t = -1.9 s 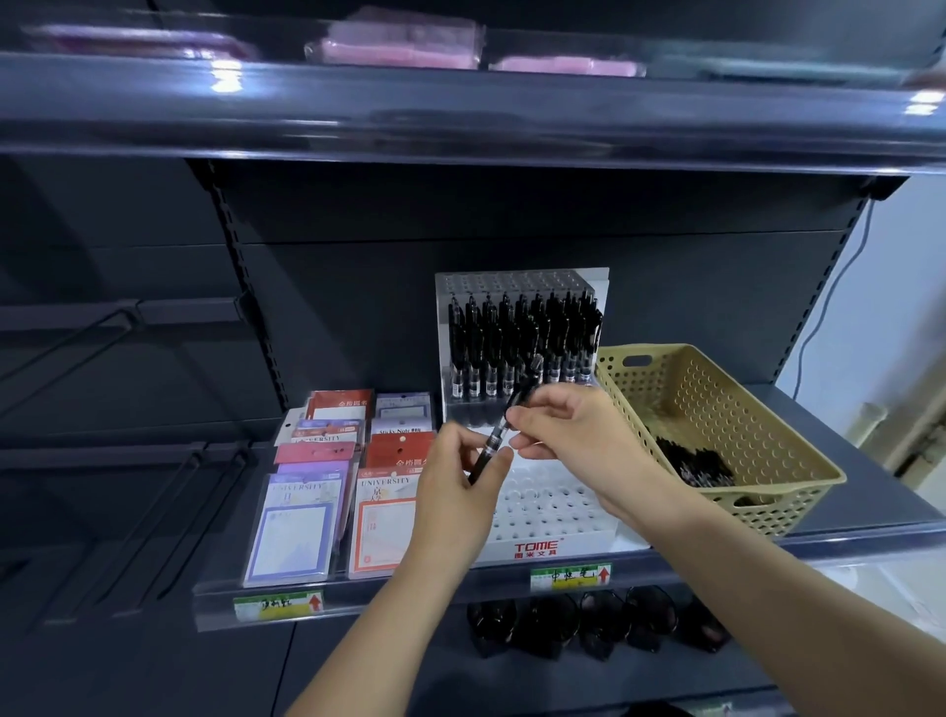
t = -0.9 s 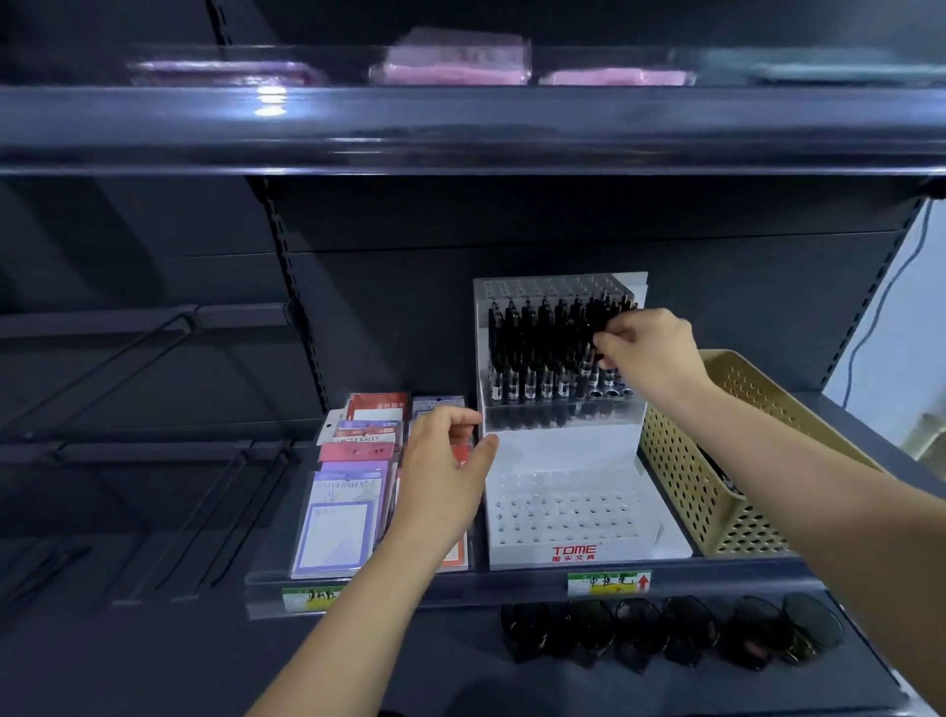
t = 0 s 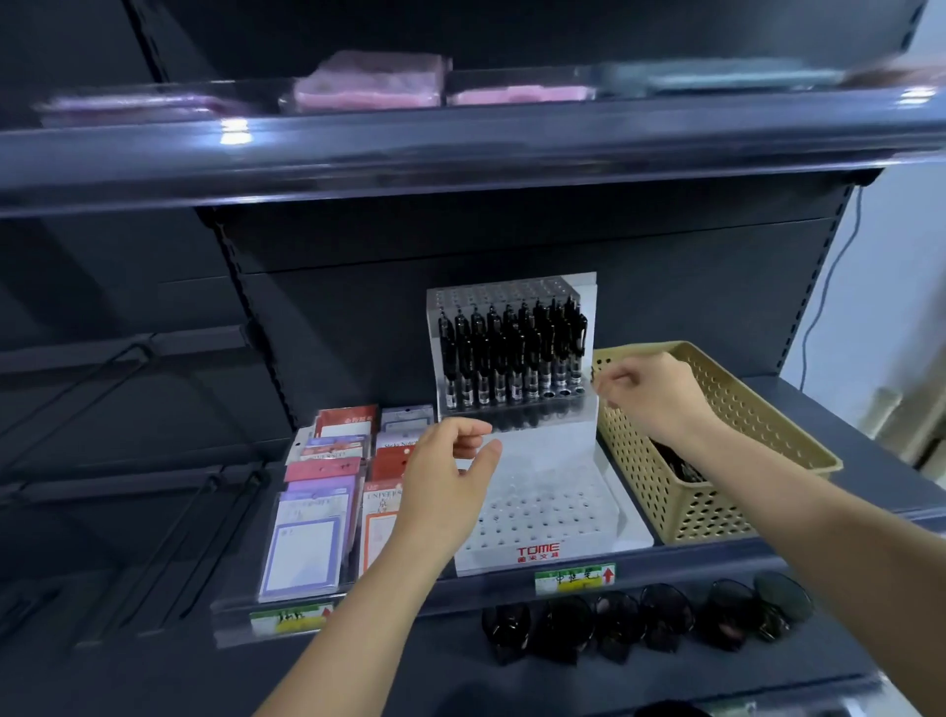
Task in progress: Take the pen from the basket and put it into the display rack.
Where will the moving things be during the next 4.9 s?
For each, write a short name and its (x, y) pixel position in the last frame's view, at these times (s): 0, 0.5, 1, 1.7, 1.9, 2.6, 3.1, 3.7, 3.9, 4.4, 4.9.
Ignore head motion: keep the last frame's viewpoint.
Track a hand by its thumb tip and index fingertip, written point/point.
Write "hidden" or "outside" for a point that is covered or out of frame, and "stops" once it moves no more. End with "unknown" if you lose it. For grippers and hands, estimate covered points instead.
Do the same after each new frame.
yellow perforated plastic basket: (702, 448) (702, 448) (702, 433) (715, 412) (723, 411) (725, 412) (730, 414) (731, 416) (732, 416) (711, 418) (700, 435)
bunch of black pens: hidden hidden hidden hidden hidden hidden hidden hidden (715, 467) (743, 399) (751, 383)
left hand: (494, 438)/(494, 429) (645, 433)/(633, 411) (676, 422)/(628, 417) (662, 451)/(640, 415) (667, 455)/(644, 417) (668, 460)/(649, 423) (671, 466)/(661, 424) (666, 456)/(645, 419) (667, 457)/(646, 418) (659, 452)/(635, 411) (669, 394)/(647, 392)
right hand: (611, 377)/(595, 392) (729, 415)/(724, 410) (735, 445)/(732, 428) (717, 453)/(734, 424) (707, 457)/(734, 434) (758, 522)/(734, 516) (764, 424)/(735, 431) (703, 482)/(722, 467) (702, 492)/(734, 488) (725, 424)/(729, 427) (725, 388)/(732, 394)

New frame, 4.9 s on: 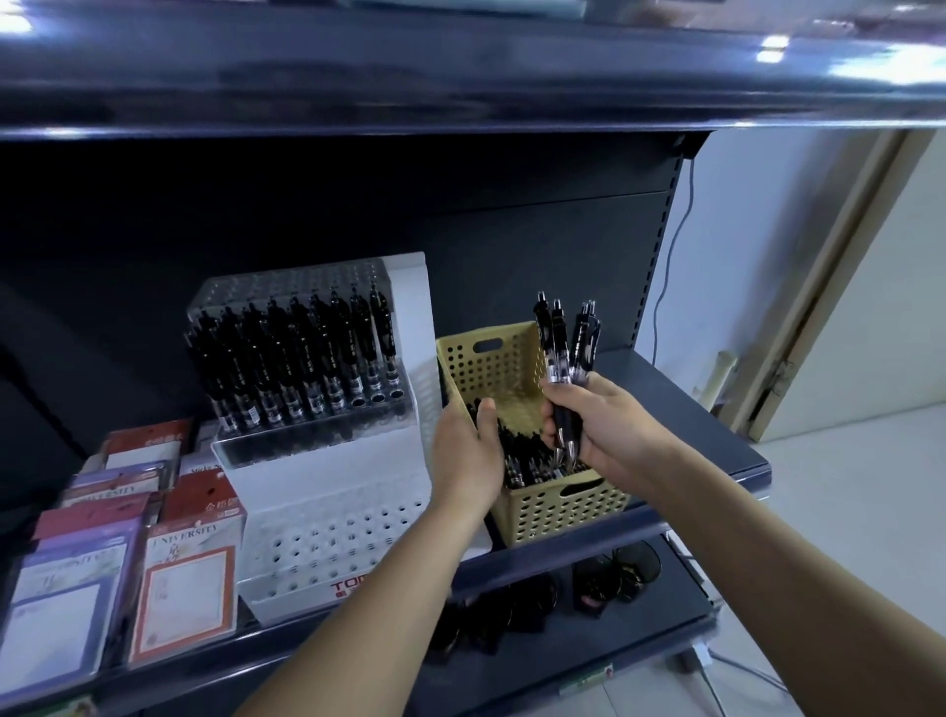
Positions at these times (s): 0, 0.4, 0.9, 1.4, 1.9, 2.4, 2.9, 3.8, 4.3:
bunch of black pens: (566, 377) (442, 447) (279, 482) (255, 508) (232, 502) (219, 495) (221, 497) (218, 480) (212, 478)
black retractable pen: hidden hidden hidden (279, 532) (345, 361) (358, 361) (369, 373) hidden hidden
black retractable pen: hidden hidden hidden hidden hidden hidden hidden (351, 410) (371, 342)
left hand: (493, 391)/(481, 386) (472, 419)/(462, 446) (293, 446)/(314, 463) (271, 486)/(298, 507) (244, 478)/(270, 480) (227, 464)/(255, 460) (236, 463)/(261, 461) (246, 455)/(281, 461) (237, 453)/(248, 499)
right hand: (543, 383)/(547, 391) (419, 472)/(410, 472) (294, 514)/(295, 495) (282, 472)/(287, 468) (362, 338)/(355, 339) (350, 322)/(353, 323) (351, 347)/(359, 347) (351, 383)/(363, 386) (359, 320)/(384, 324)

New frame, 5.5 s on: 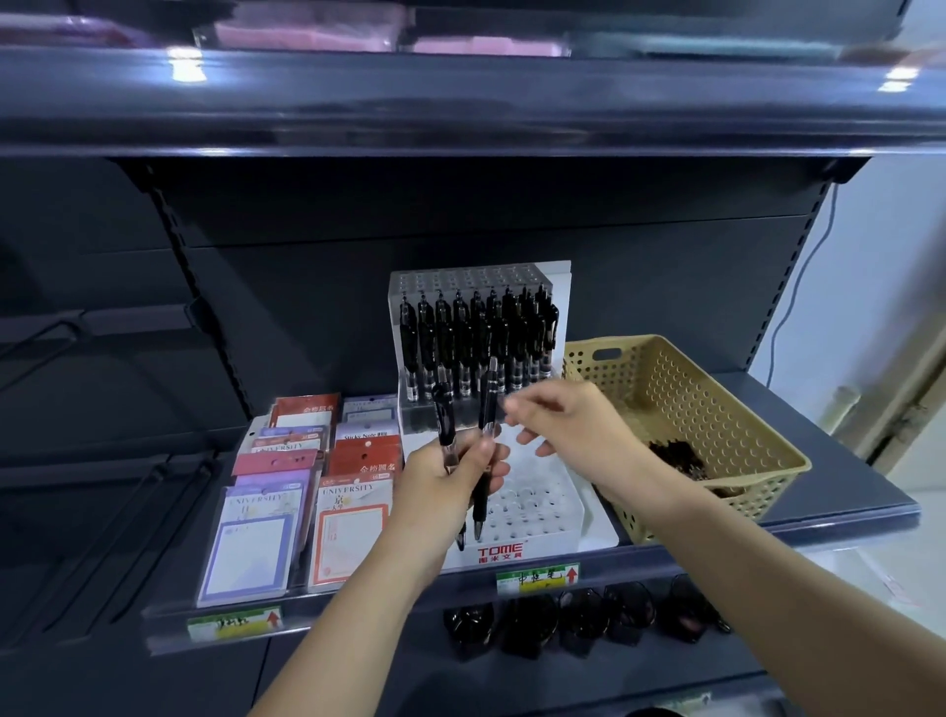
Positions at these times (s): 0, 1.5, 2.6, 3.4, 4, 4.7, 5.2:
black retractable pen: (486, 444) (558, 320) hidden hidden hidden hidden hidden
black retractable pen: hidden (409, 435) (432, 453) (421, 415) (420, 464) stops
left hand: (487, 438)/(506, 445) (402, 400)/(456, 421) (436, 467)/(441, 448) (351, 486)/(355, 467) (350, 501)/(356, 479) (576, 468)/(585, 450) (654, 423)/(606, 407)
right hand: (505, 400)/(499, 405) (569, 296)/(569, 299) (434, 447)/(443, 449) (429, 399)/(435, 406) (424, 445)/(431, 454) (695, 418)/(692, 420) (719, 461)/(760, 501)

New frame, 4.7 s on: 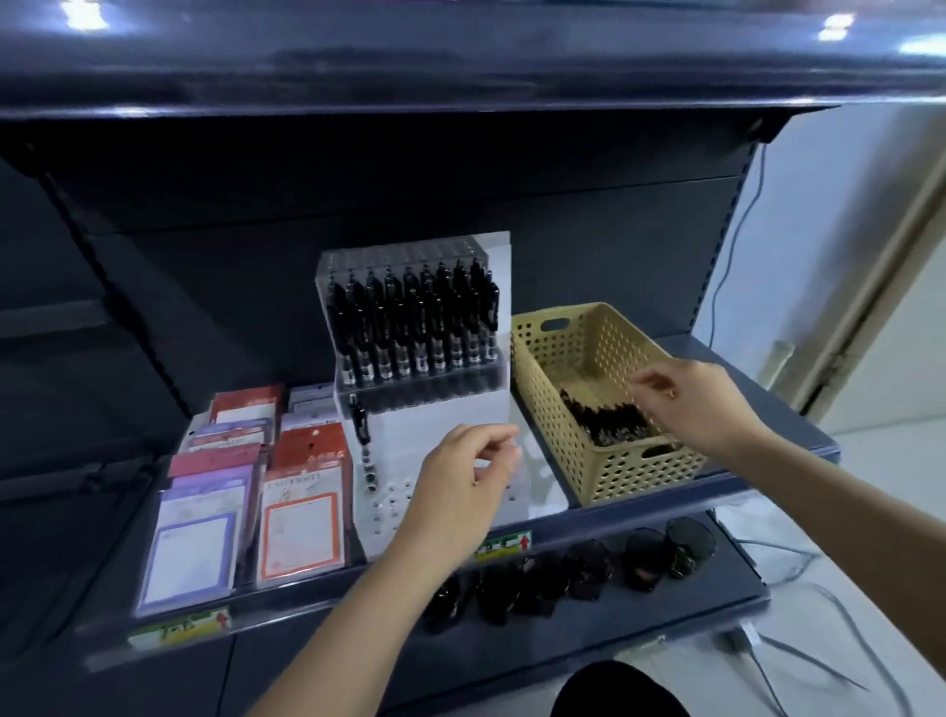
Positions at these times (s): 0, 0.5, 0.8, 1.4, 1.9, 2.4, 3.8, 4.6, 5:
yellow perforated plastic basket: (606, 402) (628, 396) (632, 387) (646, 371) (636, 367) (628, 366) (617, 397) stops
bunch of black pens: hidden hidden hidden hidden (594, 410) (640, 379) (434, 455) (297, 495) (271, 503)
black retractable pen: hidden hidden hidden hidden hidden hidden hidden (353, 506) (435, 431)
left hand: (512, 439)/(522, 421) (593, 388)/(549, 377) (569, 408)/(554, 388) (591, 443)/(583, 411) (585, 444)/(582, 416) (583, 434)/(565, 396) (439, 415)/(461, 432) (270, 439)/(329, 443) (250, 452)/(279, 465)
right hand: (629, 380)/(628, 383) (654, 420)/(692, 454) (657, 428)/(701, 461) (601, 432)/(624, 403) (574, 435)/(575, 443) (619, 381)/(620, 392) (416, 481)/(400, 489) (323, 474)/(298, 499) (431, 375)/(404, 392)

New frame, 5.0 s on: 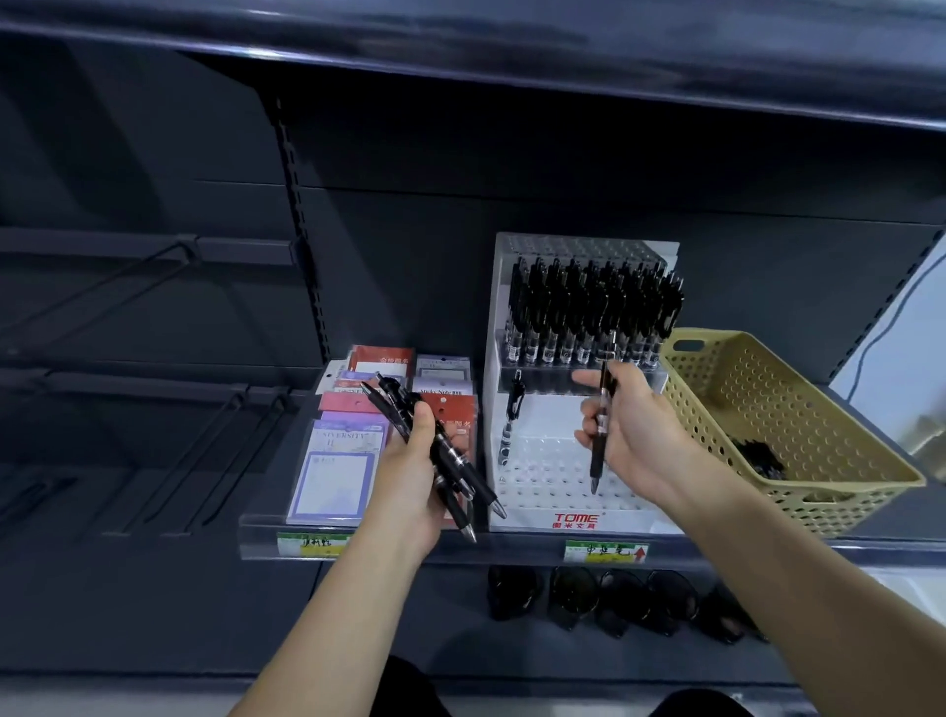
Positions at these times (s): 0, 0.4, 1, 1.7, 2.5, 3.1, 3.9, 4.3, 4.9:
bunch of black pens: (436, 451) (436, 456) (431, 463) (440, 467) (476, 487) (462, 482) (457, 482) (474, 484) (473, 503)
black retractable pen: (602, 421) (561, 376) (539, 390) (527, 419) (536, 418) stops
black retractable pen: hidden hidden hidden hidden (509, 503) (585, 388) (544, 419) (554, 420) (554, 420)
black retractable pen: hidden hidden hidden hidden hidden hidden hidden (509, 465) (583, 441)
left hand: (427, 401)/(446, 419) (433, 408)/(448, 418) (429, 416)/(444, 425) (446, 424)/(459, 437) (506, 437)/(520, 442) (478, 440)/(489, 466) (475, 434)/(495, 440) (510, 444)/(517, 451) (511, 450)/(520, 463)
right hand: (602, 368)/(567, 378) (572, 363)/(568, 351) (546, 382)/(545, 378) (538, 415)/(535, 411) (495, 474)/(499, 456) (596, 380)/(599, 371) (555, 406)/(552, 404) (551, 408)/(543, 414) (591, 407)/(587, 410)

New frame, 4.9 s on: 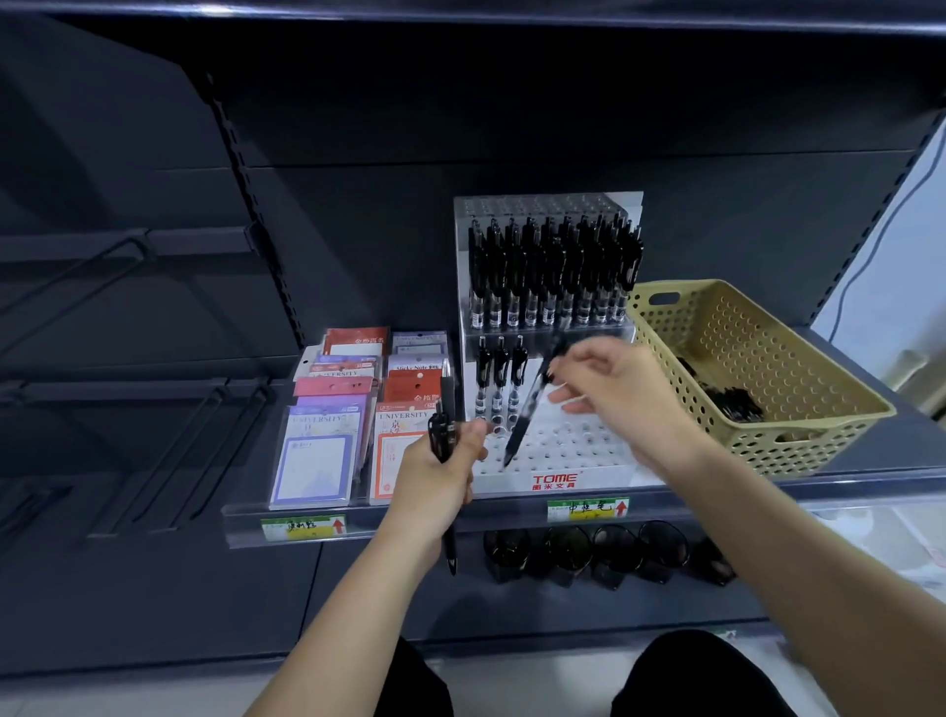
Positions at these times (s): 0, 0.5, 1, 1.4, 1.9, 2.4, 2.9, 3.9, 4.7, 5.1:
bunch of black pens: (445, 473) (434, 455) (434, 457) (449, 472) (468, 488) (452, 476) (441, 456) (429, 471) (469, 482) (502, 483)
black retractable pen: (534, 399) (543, 350) (529, 384) stops
black retractable pen: hidden hidden hidden hidden (498, 441) (480, 429) (534, 433) (553, 349) (554, 380) (554, 380)
left hand: (478, 418)/(490, 429) (457, 412)/(467, 428) (454, 415)/(459, 395) (477, 415)/(485, 418) (500, 430)/(520, 431) (476, 417)/(492, 412) (488, 424)/(487, 417) (462, 421)/(466, 446) (444, 403)/(478, 425) (498, 416)/(529, 412)
right hand: (556, 367)/(551, 370) (555, 329)/(556, 334) (540, 362)/(544, 369) (552, 361)/(548, 360) (513, 403)/(498, 390) (495, 471)/(493, 472) (575, 439)/(571, 437) (558, 331)/(563, 336) (562, 378)/(565, 369) (507, 438)/(510, 429)

